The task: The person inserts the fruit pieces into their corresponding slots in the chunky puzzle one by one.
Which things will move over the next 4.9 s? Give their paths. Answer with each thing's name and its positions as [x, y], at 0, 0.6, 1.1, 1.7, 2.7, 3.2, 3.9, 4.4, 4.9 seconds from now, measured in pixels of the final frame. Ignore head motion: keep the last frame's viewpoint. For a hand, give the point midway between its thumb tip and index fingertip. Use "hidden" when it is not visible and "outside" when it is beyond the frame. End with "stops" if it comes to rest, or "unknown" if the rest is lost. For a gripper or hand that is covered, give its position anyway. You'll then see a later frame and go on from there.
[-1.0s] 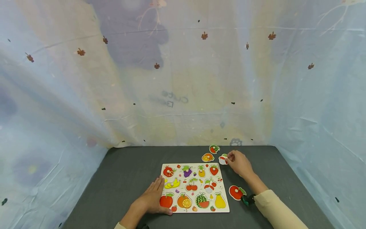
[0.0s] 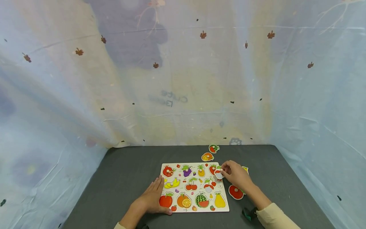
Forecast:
red and white lychee puzzle piece: [220, 173] [216, 180] [211, 185] stops
right hand: [220, 172] [215, 179] [210, 184] [209, 185] [209, 186] [218, 185] [232, 182] [237, 189] [235, 192]

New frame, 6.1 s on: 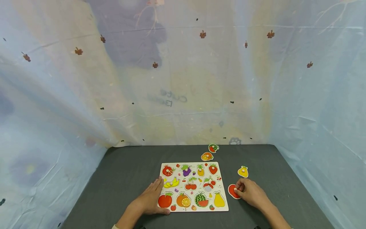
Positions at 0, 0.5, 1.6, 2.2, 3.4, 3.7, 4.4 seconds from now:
red apple puzzle piece: [235, 191] [231, 186] [206, 181] [195, 183] [179, 193] [175, 195] [170, 199]
right hand: [234, 192] [230, 187] [205, 182] [194, 184] [177, 193] [173, 196] [167, 199]

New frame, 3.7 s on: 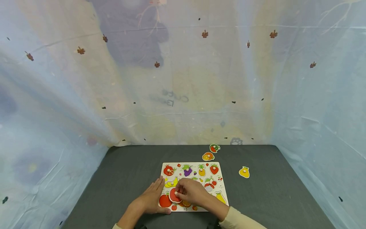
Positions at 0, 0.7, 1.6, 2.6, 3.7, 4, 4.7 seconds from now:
red apple puzzle piece: [176, 195] [170, 199] [166, 200] stops
right hand: [174, 195] [168, 199] [164, 199] [163, 200] [173, 192] [179, 185] [194, 167]

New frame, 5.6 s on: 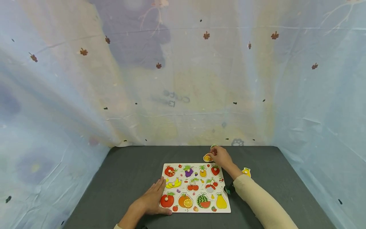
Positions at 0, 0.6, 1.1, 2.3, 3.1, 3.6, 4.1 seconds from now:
orange fruit puzzle piece: [209, 158] [209, 157] [210, 157] [205, 160] [200, 170] [196, 179] [192, 186]
right hand: [207, 155] [208, 159] [208, 159] [203, 161] [198, 171] [194, 179] [191, 187]

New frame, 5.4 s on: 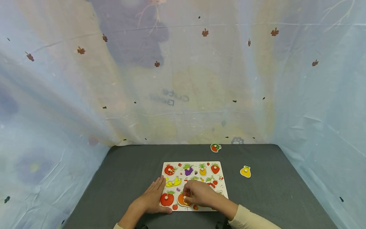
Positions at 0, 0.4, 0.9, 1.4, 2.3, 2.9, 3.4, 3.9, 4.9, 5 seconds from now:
right hand: [182, 200] [182, 200] [182, 200] [185, 200] [195, 186] [203, 169] [209, 159] [212, 152] [213, 148] [213, 148]

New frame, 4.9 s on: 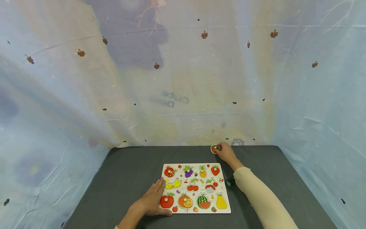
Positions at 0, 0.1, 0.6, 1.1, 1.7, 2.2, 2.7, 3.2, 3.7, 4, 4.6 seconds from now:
watermelon puzzle piece: [216, 149] [215, 149] [214, 153] [213, 154] [212, 154] [209, 157] [206, 164] [206, 173] [207, 184] [206, 189] [204, 199]
right hand: [213, 149] [213, 150] [212, 153] [212, 154] [210, 154] [207, 158] [204, 164] [204, 173] [204, 184] [203, 189] [201, 199]

